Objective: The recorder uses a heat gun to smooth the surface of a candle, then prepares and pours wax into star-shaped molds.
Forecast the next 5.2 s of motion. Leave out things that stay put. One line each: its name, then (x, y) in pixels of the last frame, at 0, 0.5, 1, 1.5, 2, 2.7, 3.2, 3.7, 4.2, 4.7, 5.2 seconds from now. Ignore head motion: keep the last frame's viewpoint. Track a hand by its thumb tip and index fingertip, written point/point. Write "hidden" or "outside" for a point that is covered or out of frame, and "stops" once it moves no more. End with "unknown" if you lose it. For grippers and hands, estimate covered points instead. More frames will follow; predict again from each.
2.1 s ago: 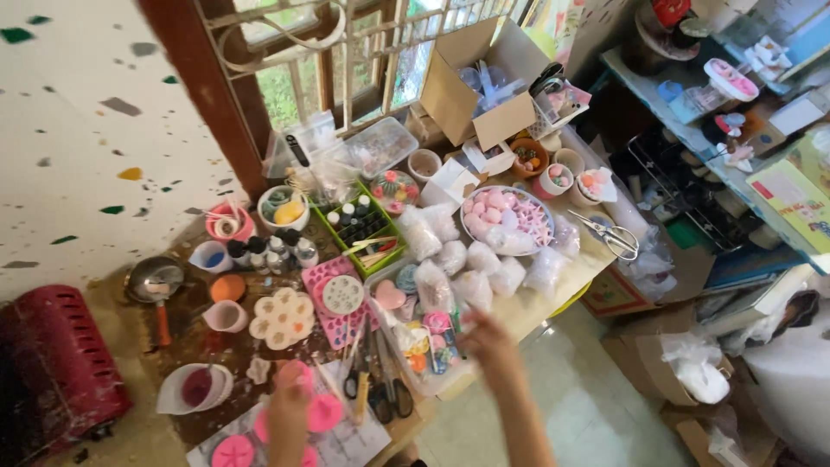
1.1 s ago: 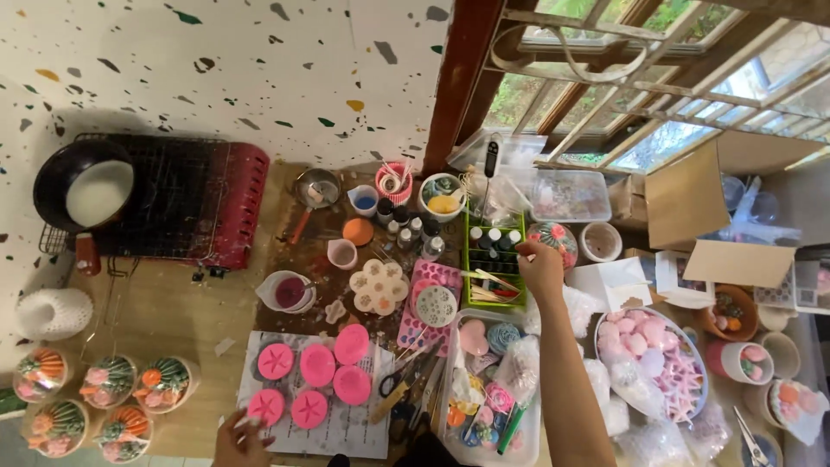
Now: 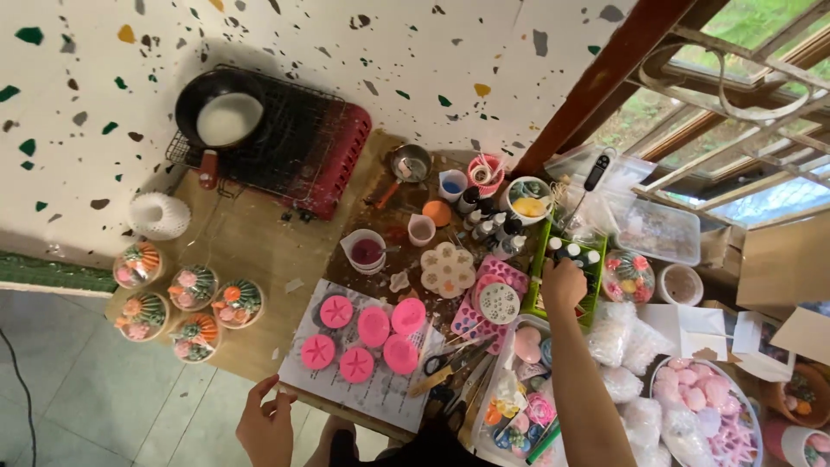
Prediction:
small dark dye bottle: (559, 258) (482, 312) (374, 300) (346, 290) (352, 281) (346, 238) (346, 239) (346, 236) (345, 246) (342, 263) (404, 291)
small black bottle cap: hidden (501, 315) (398, 303) (361, 296) (366, 286) (388, 308) (393, 319) (393, 321) (366, 277) (349, 267) (414, 298)
left hand: (282, 391)/(275, 378) (345, 330)/(353, 321) (360, 325)/(368, 286) (338, 295)/(349, 285) (344, 285)/(354, 280) (353, 244)/(346, 241) (354, 244)/(346, 241) (354, 242)/(347, 241) (334, 240)/(332, 245) (337, 258)/(341, 261) (394, 285)/(397, 287)
right hand: (547, 258)/(559, 267) (508, 316)/(502, 327) (410, 302)/(401, 322) (367, 306)/(375, 290) (372, 290)/(373, 287) (393, 312)/(392, 307) (396, 322)/(396, 317) (398, 325)/(397, 320) (363, 290)/(374, 276) (354, 277)/(356, 272) (420, 306)/(424, 291)

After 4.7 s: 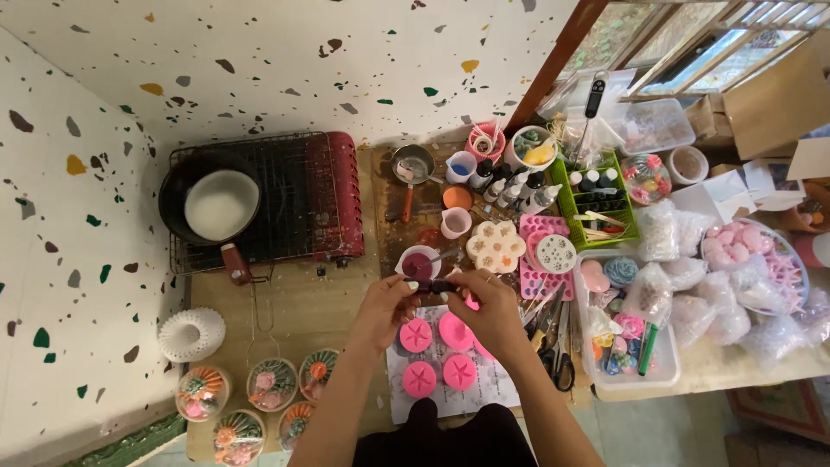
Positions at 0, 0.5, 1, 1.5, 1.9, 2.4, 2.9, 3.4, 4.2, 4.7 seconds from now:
small dark dye bottle: (425, 287) (492, 282) (606, 188) (593, 178) hidden hidden hidden hidden hidden hidden
small black bottle cap: (442, 287) (508, 283) hidden hidden hidden hidden hidden hidden hidden hidden
metal spoon: (445, 254) (445, 254) (445, 254) (445, 254) (445, 254) (425, 252) (417, 249) (415, 249) (418, 252) (422, 253)
left hand: (411, 285)/(415, 286) (477, 281)/(479, 282) (489, 228)/(538, 229) (436, 272)/(442, 262) (409, 288)/(394, 275) (427, 282)/(399, 247) stops
right hand: (454, 293)/(451, 287) (519, 287)/(511, 273) (606, 190)/(613, 184) (593, 179)/(596, 174) (476, 245)/(473, 223) (431, 253)/(425, 247) (421, 253)/(416, 248) (416, 251)/(413, 249) (418, 252)/(416, 250) (423, 259)/(422, 257)

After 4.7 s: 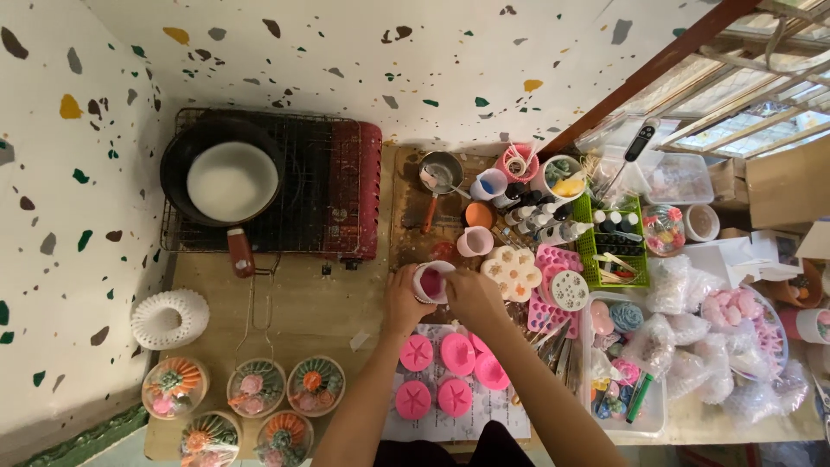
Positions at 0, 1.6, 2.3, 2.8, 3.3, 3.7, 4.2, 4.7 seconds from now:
translucent measuring cup of magenta wax: (433, 283) (527, 414) (539, 427) (498, 366) (493, 350) (484, 339) stops
metal spoon: (441, 276) hidden hidden (522, 394) (511, 371) (493, 344) (488, 330) (496, 334)
white bowl with beaded rim: hidden (478, 333) (488, 341) (468, 320) (451, 303) stops
left hand: (436, 306)/(418, 266) (485, 372)/(455, 335) (498, 380)/(463, 341) (496, 375)/(457, 327) (476, 348)/(436, 306) (469, 337)/(431, 300) (480, 343)/(435, 302) (478, 341)/(436, 301)

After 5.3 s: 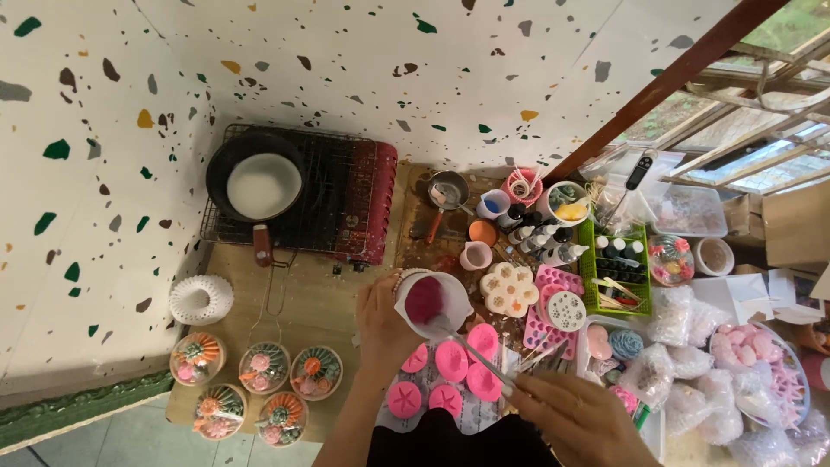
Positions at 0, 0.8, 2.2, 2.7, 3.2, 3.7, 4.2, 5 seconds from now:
translucent measuring cup of magenta wax: (432, 304) (418, 290) (538, 431) (540, 455) (529, 392) (533, 399) (524, 397) (523, 394)
metal spoon: (472, 352) (464, 202) (458, 219) stops
white bowl with beaded rim: (412, 275) (408, 256) (396, 312) (404, 296) stops
left hand: (449, 319)/(404, 276) (439, 291)/(408, 257) (411, 333)/(388, 301) (415, 361)/(385, 335) (412, 430)/(410, 425) (466, 337)/(473, 320) (469, 345)/(478, 329) (482, 362)/(483, 328)
right hand: (540, 420)/(515, 388) (493, 219)/(488, 215) (576, 461)/(581, 459) (567, 462)/(574, 460) (551, 404)/(556, 398) (555, 409)/(560, 403) (545, 403)/(551, 396) (544, 401)/(551, 395)

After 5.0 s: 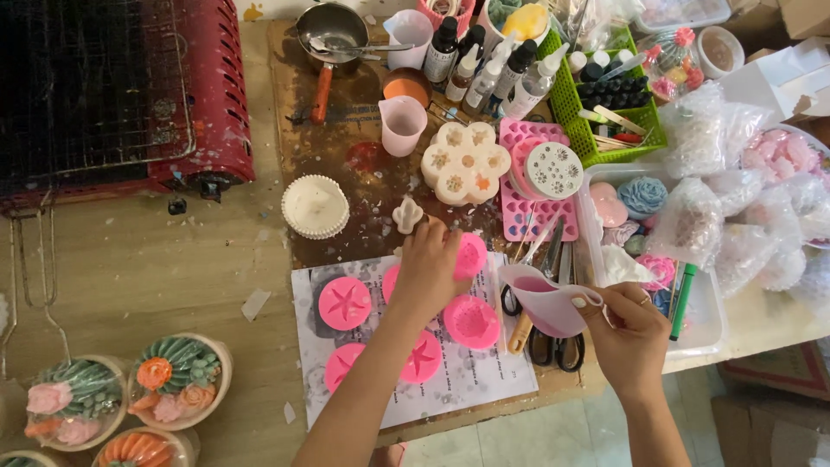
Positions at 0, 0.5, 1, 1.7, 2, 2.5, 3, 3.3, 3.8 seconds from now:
translucent measuring cup of magenta wax: (543, 301) (552, 304) (562, 306) (566, 310) (564, 311) (546, 303) (536, 294) stops
round pink silicone mold: (467, 256) (475, 258) (452, 222) (454, 226) (462, 252) (464, 260) (458, 262) stops
left hand: (469, 280)/(457, 230) (481, 251)/(460, 244) (438, 202)/(468, 220) (476, 239)/(438, 210) (460, 287)/(460, 223) (445, 287)/(464, 229) (403, 287)/(401, 274) (374, 334)/(371, 316) (367, 353)/(364, 335)
right hand: (579, 298)/(586, 285) (586, 303)/(594, 288) (598, 306)/(605, 293) (605, 312)/(612, 301) (603, 312)/(610, 301) (581, 302)/(587, 286) (565, 290)/(568, 277) stops

